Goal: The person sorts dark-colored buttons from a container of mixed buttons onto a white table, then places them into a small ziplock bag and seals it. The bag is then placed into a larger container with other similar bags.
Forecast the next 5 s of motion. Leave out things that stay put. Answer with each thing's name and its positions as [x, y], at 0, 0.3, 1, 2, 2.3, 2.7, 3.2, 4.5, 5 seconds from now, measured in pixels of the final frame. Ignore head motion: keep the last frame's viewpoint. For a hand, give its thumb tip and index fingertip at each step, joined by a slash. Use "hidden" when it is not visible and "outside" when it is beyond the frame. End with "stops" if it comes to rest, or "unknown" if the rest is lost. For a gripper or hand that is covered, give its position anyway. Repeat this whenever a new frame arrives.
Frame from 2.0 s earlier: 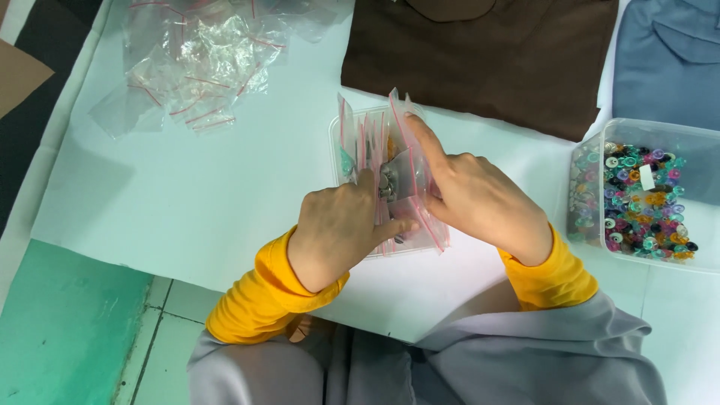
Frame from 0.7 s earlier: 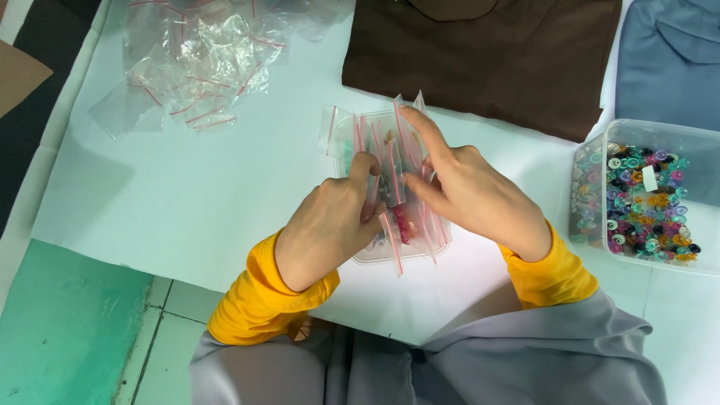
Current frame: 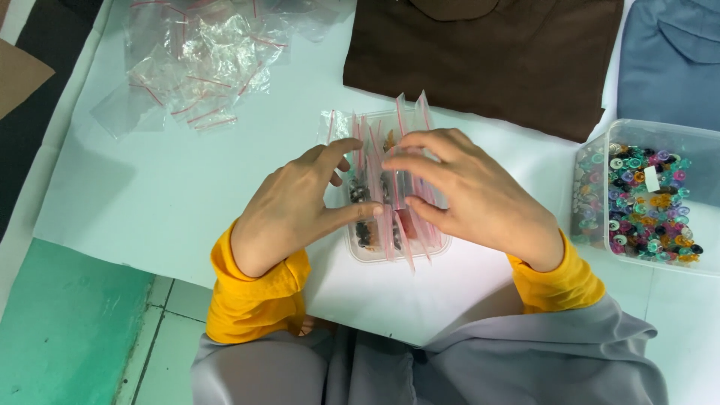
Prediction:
left hand: [382, 212]/[360, 145] [372, 224]/[360, 211] [372, 214]/[350, 208] [350, 217]/[373, 192] [339, 212]/[350, 221] [358, 210]/[357, 226] [363, 211]/[365, 219] [354, 220]/[365, 229] [336, 235]/[359, 185]
right hand: [407, 200]/[387, 168] [411, 196]/[406, 188] [397, 214]/[411, 218] [424, 250]/[389, 257] [449, 216]/[442, 228] [447, 219]/[442, 229] [414, 241]/[388, 242] [407, 230]/[393, 237] [436, 229]/[435, 197]

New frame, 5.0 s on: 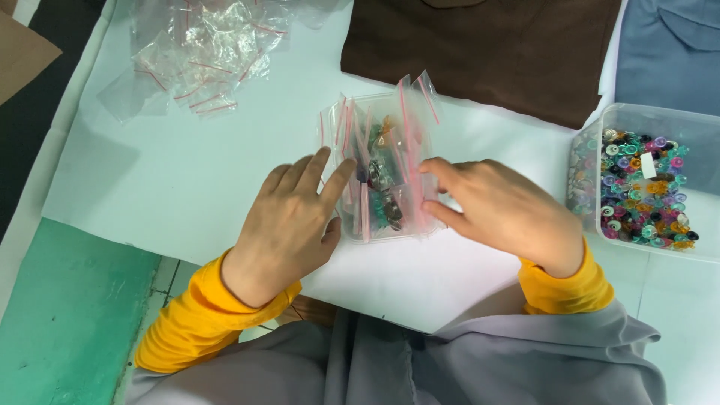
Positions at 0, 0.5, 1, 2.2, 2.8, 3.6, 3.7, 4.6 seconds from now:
clear plastic container of ziplock button bags: [384, 168] [384, 168] [384, 168] [384, 168] [384, 168] [392, 160] [388, 159] [191, 146]
left hand: [328, 213]/[351, 163] [346, 204]/[339, 158] [373, 202]/[360, 173] [317, 134]/[309, 116] [352, 104]/[345, 101] [384, 236]/[355, 207] [378, 231]/[351, 208] [188, 193]/[163, 170]
right hand: [426, 208]/[427, 177] [423, 197]/[425, 146] [415, 211]/[415, 192] [438, 129]/[444, 85] [418, 113]/[419, 70] [445, 162]/[418, 108] [439, 160]/[417, 113] [241, 143]/[234, 94]

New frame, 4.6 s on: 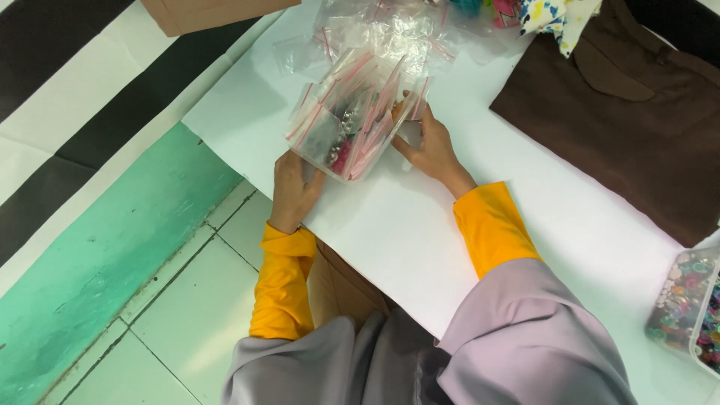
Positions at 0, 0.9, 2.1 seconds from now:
left hand: [326, 159]/[312, 130] [370, 193]/[333, 174] [623, 295]/[649, 263]
right hand: [389, 136]/[404, 94] [402, 152]/[406, 128] [624, 338]/[628, 330]

